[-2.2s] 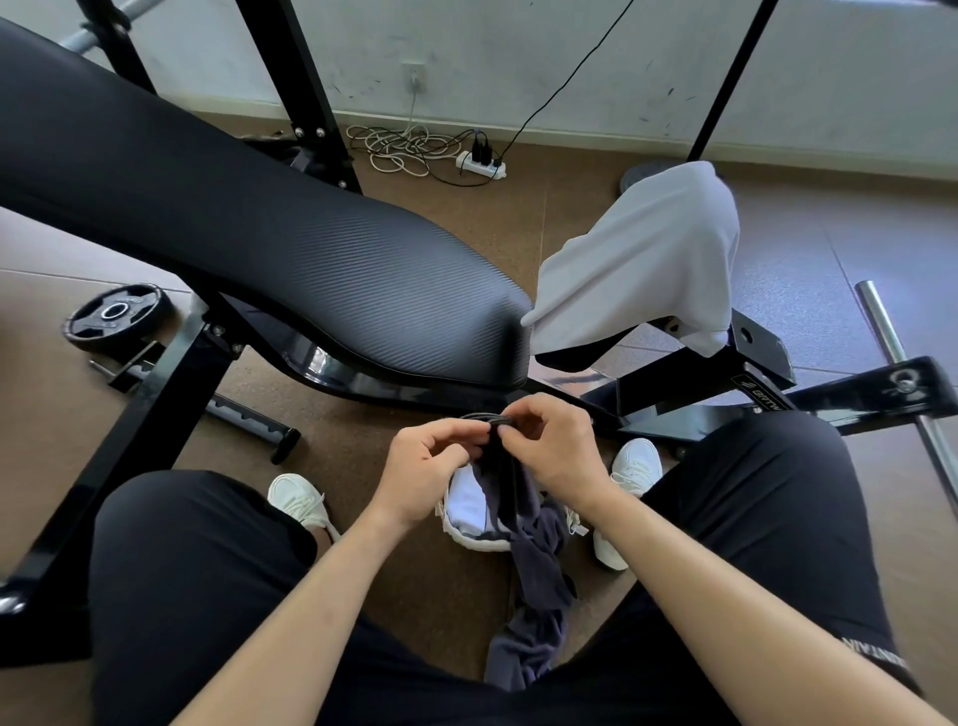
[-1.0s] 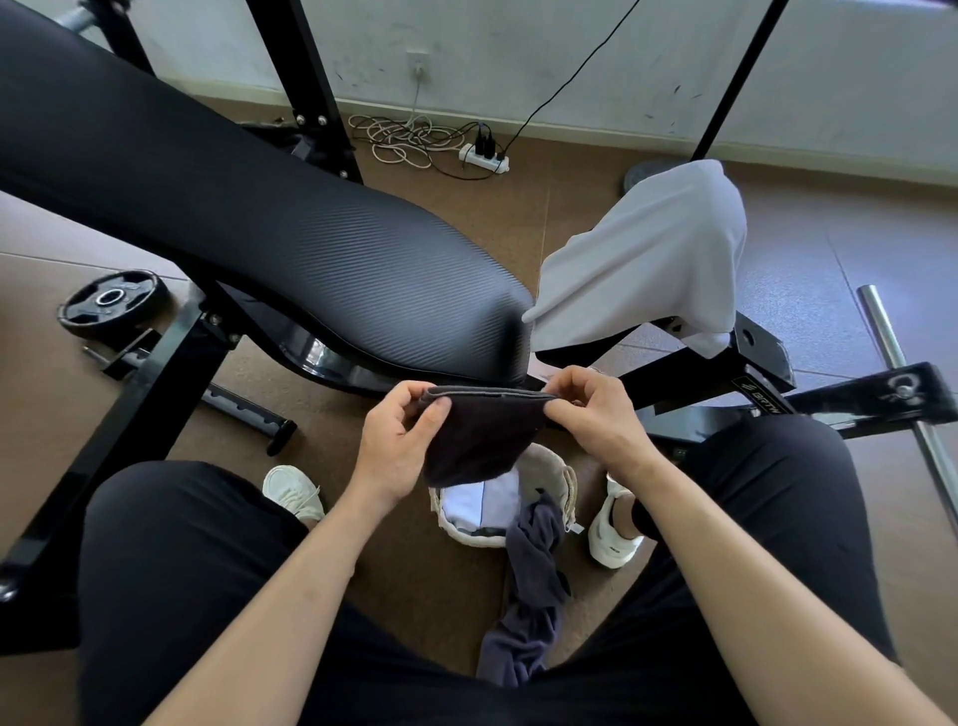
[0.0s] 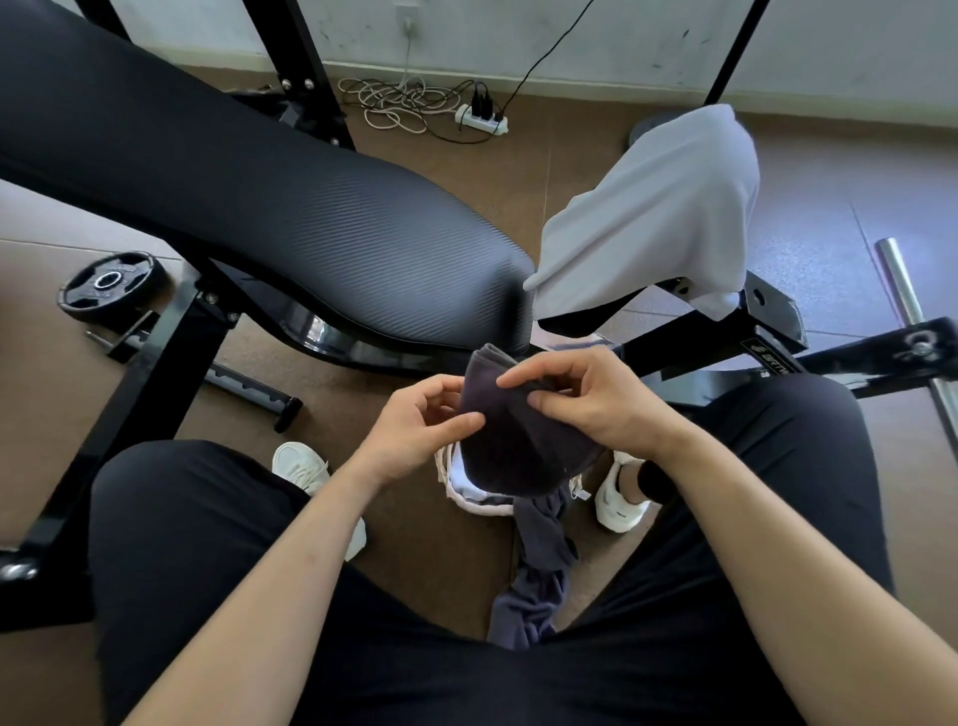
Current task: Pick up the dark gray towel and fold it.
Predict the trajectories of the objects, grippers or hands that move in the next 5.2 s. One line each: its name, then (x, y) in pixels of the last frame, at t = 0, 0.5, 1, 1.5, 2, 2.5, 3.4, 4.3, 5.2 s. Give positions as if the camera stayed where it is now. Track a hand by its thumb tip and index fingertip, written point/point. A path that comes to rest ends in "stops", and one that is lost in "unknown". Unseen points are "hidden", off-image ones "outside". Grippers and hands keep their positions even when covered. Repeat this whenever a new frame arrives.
dark gray towel: (518, 430) (548, 396) (545, 373) (503, 390) (482, 404) (475, 417) (485, 399) (494, 374) (516, 376)
left hand: (479, 417)/(480, 391) (490, 456)/(493, 428) (442, 402)/(443, 392) (404, 363)/(405, 363) (440, 384)/(436, 371) (471, 398)/(465, 386) (416, 379)/(426, 371) (481, 413)/(456, 354) (493, 433)/(516, 381)
right hand: (533, 394)/(502, 379) (598, 351)/(583, 322) (659, 331)/(642, 293) (604, 359)/(592, 326) (519, 396)/(504, 355) (486, 420)/(469, 376) (525, 374)/(496, 344) (528, 394)/(524, 335) (527, 373)/(532, 328)

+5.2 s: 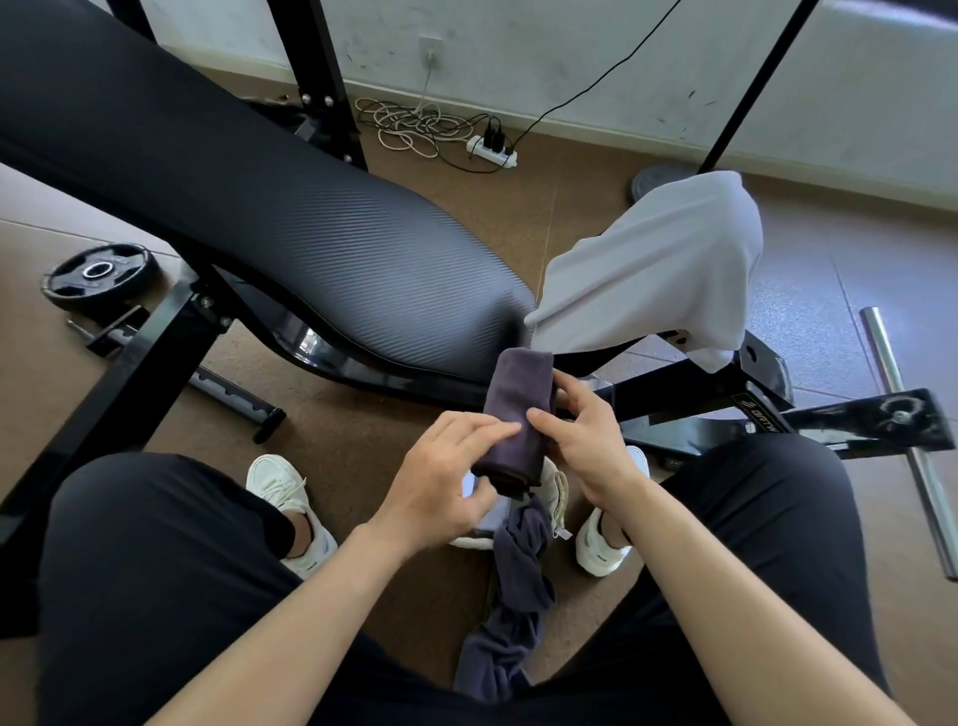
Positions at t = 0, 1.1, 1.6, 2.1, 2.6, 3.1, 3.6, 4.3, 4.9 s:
dark gray towel: (515, 416) (469, 497) (488, 518) (532, 513) (529, 513) (529, 511) (525, 499) stops
dark gray towel: (513, 599) (512, 567) (509, 583) (521, 582) (521, 578) (520, 572) (519, 557) (511, 482) (457, 503)
left hand: (487, 472)/(514, 421) (479, 503)/(481, 451) (489, 515)/(499, 470) (530, 513)/(536, 472) (529, 516)/(532, 475) (529, 514)/(536, 480) (530, 529)/(546, 511) (452, 469)/(442, 472) (404, 438)/(403, 430)
right hand: (525, 413)/(533, 368) (519, 519)/(525, 505) (520, 539)/(524, 544) (574, 536)/(575, 539) (563, 527)/(563, 530) (545, 539)/(550, 540) (548, 514)/(549, 506) (558, 434)/(554, 437) (559, 445)/(547, 432)

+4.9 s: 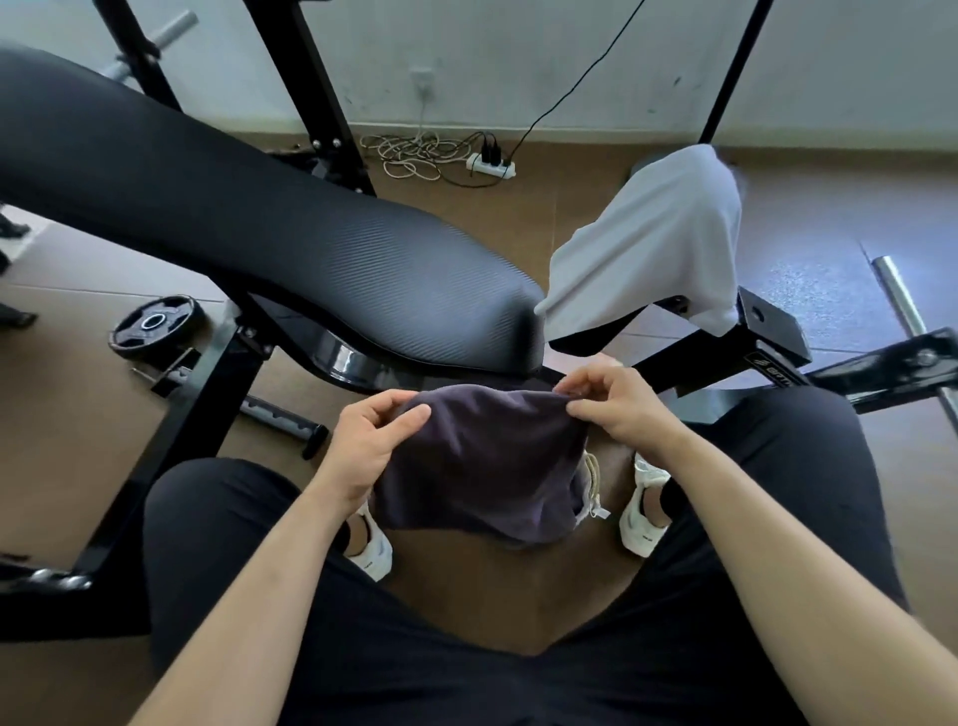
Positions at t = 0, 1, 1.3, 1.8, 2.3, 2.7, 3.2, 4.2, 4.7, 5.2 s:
dark gray towel: (482, 457) (521, 492) (492, 462) (453, 439) (504, 466) (492, 488) (477, 407) (483, 462) (496, 445) (476, 449)
left hand: (432, 413)/(431, 406) (482, 458)/(477, 456) (443, 393)/(442, 396) (311, 365)/(311, 375) (476, 437)/(475, 408) (472, 430)/(474, 427) (378, 389)/(380, 388) (484, 411)/(482, 404) (490, 415)/(491, 399) (474, 407)/(484, 398)
right hand: (572, 408)/(559, 397) (530, 452)/(519, 435) (529, 457)/(526, 450) (565, 436)/(575, 439) (516, 437)/(512, 437) (513, 457)/(518, 454) (564, 398)/(560, 400) (504, 409)/(506, 406) (509, 418)/(492, 401) (499, 418)/(494, 406)

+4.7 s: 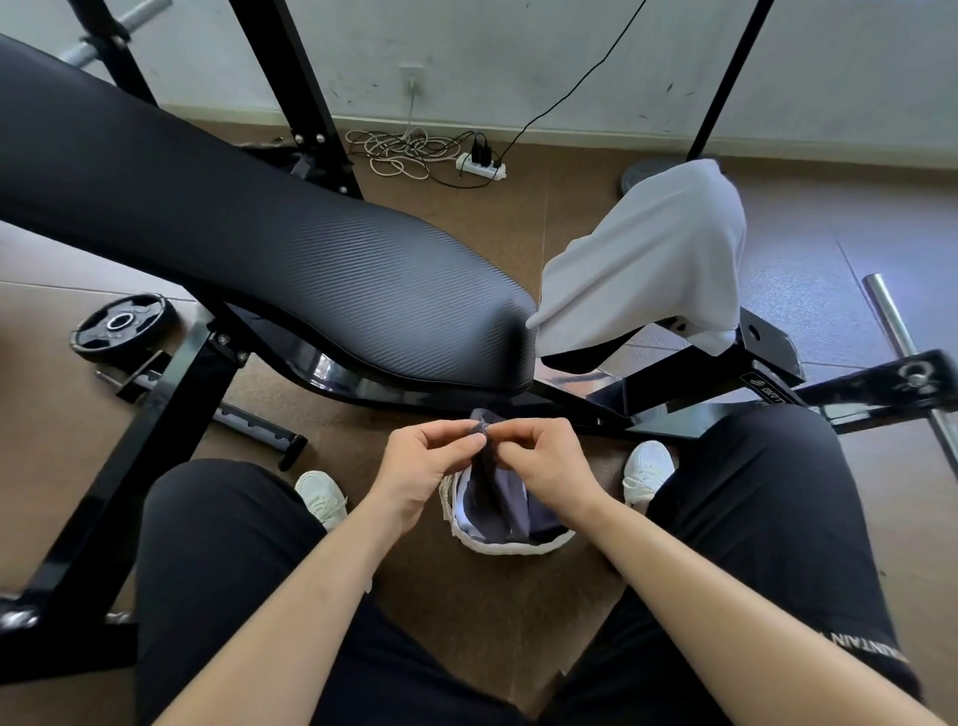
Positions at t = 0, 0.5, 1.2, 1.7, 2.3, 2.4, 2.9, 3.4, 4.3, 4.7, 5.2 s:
dark gray towel: (486, 476) (465, 481) (463, 480) (440, 485) (431, 452) (428, 448) (454, 445) (484, 440) (496, 436) (490, 458) (478, 461)
left hand: (480, 443)/(482, 425) (463, 435)/(474, 425) (437, 426)/(452, 419) (427, 422)/(446, 418) (350, 396)/(366, 390) (339, 394)/(353, 387) (337, 409)/(346, 401) (352, 410)/(360, 405) (426, 418)/(427, 415) (469, 431)/(471, 425) (464, 431)/(484, 425)
right hand: (501, 446)/(482, 427) (490, 446)/(484, 434) (470, 452)/(470, 440) (461, 462)/(460, 452) (537, 454)/(529, 446) (550, 453)/(542, 445) (575, 420)/(566, 415) (594, 396)/(587, 370) (557, 390)/(553, 390) (512, 419)/(509, 414) (477, 445)/(487, 423)

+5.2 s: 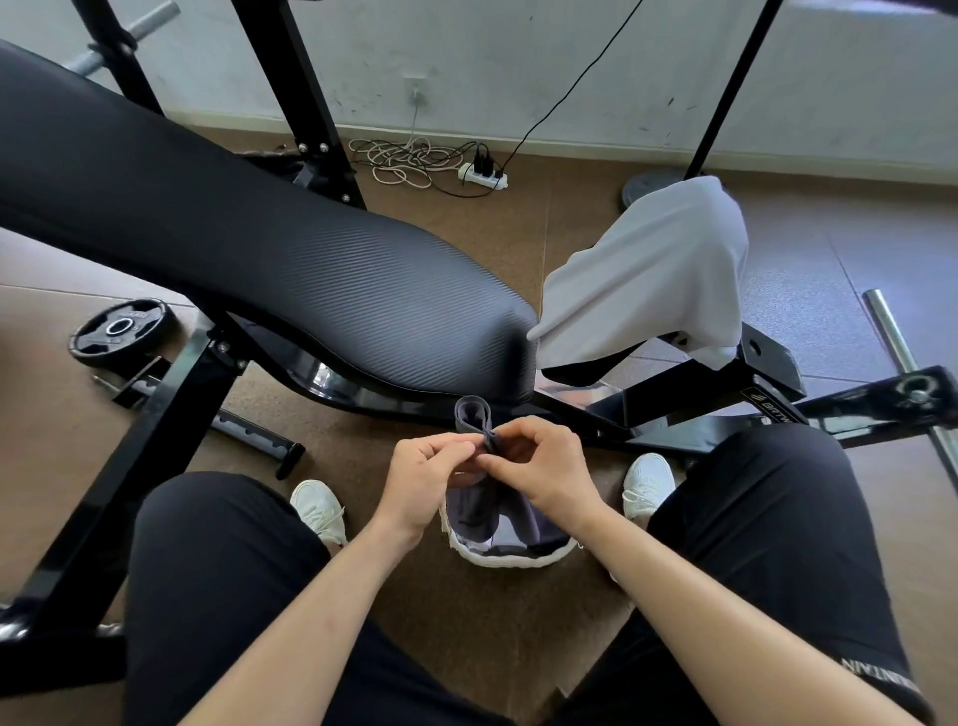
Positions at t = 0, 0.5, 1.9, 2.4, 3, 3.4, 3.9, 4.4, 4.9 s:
dark gray towel: (479, 476) (483, 459) (467, 479) (484, 491) (506, 476) (546, 451) (534, 428) (493, 440) (472, 464)
left hand: (465, 445)/(485, 439) (444, 434)/(444, 409) (472, 457)/(470, 444) (459, 440)/(468, 432) (489, 488)/(488, 468) (484, 526)/(487, 518) (420, 431)/(425, 427) (431, 434)/(432, 427) (461, 441)/(461, 431)
right hand: (478, 460)/(488, 438) (503, 442)/(499, 434) (495, 480)/(496, 436) (484, 457)/(472, 423) (532, 414)/(514, 402) (615, 371)/(603, 355) (660, 380)/(637, 347) (568, 424)/(543, 388) (505, 467)/(479, 443)

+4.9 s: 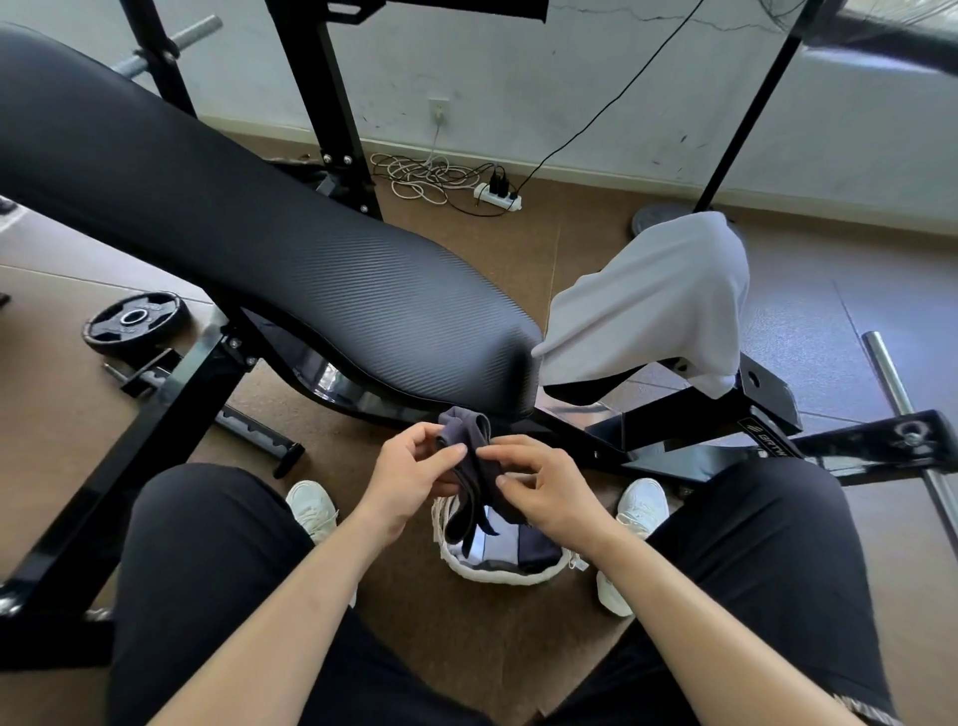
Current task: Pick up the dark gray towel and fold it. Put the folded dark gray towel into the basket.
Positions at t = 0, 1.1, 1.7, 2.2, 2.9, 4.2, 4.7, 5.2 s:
dark gray towel: (470, 472) (511, 465) (493, 462) (479, 457) (502, 458) (523, 545) (524, 516) (530, 517)
left hand: (461, 448)/(461, 438) (487, 458)/(474, 432) (481, 460)/(455, 412) (465, 463)/(449, 404) (484, 455)/(492, 410) (537, 561)/(510, 497) (534, 537)/(516, 488) (536, 544)/(522, 488)
right hand: (502, 477)/(478, 451) (555, 422)/(560, 387) (512, 472)/(513, 409) (489, 472)/(489, 412) (514, 447)/(513, 412) (526, 556)/(531, 499) (531, 526)/(534, 485) (531, 542)/(538, 488)

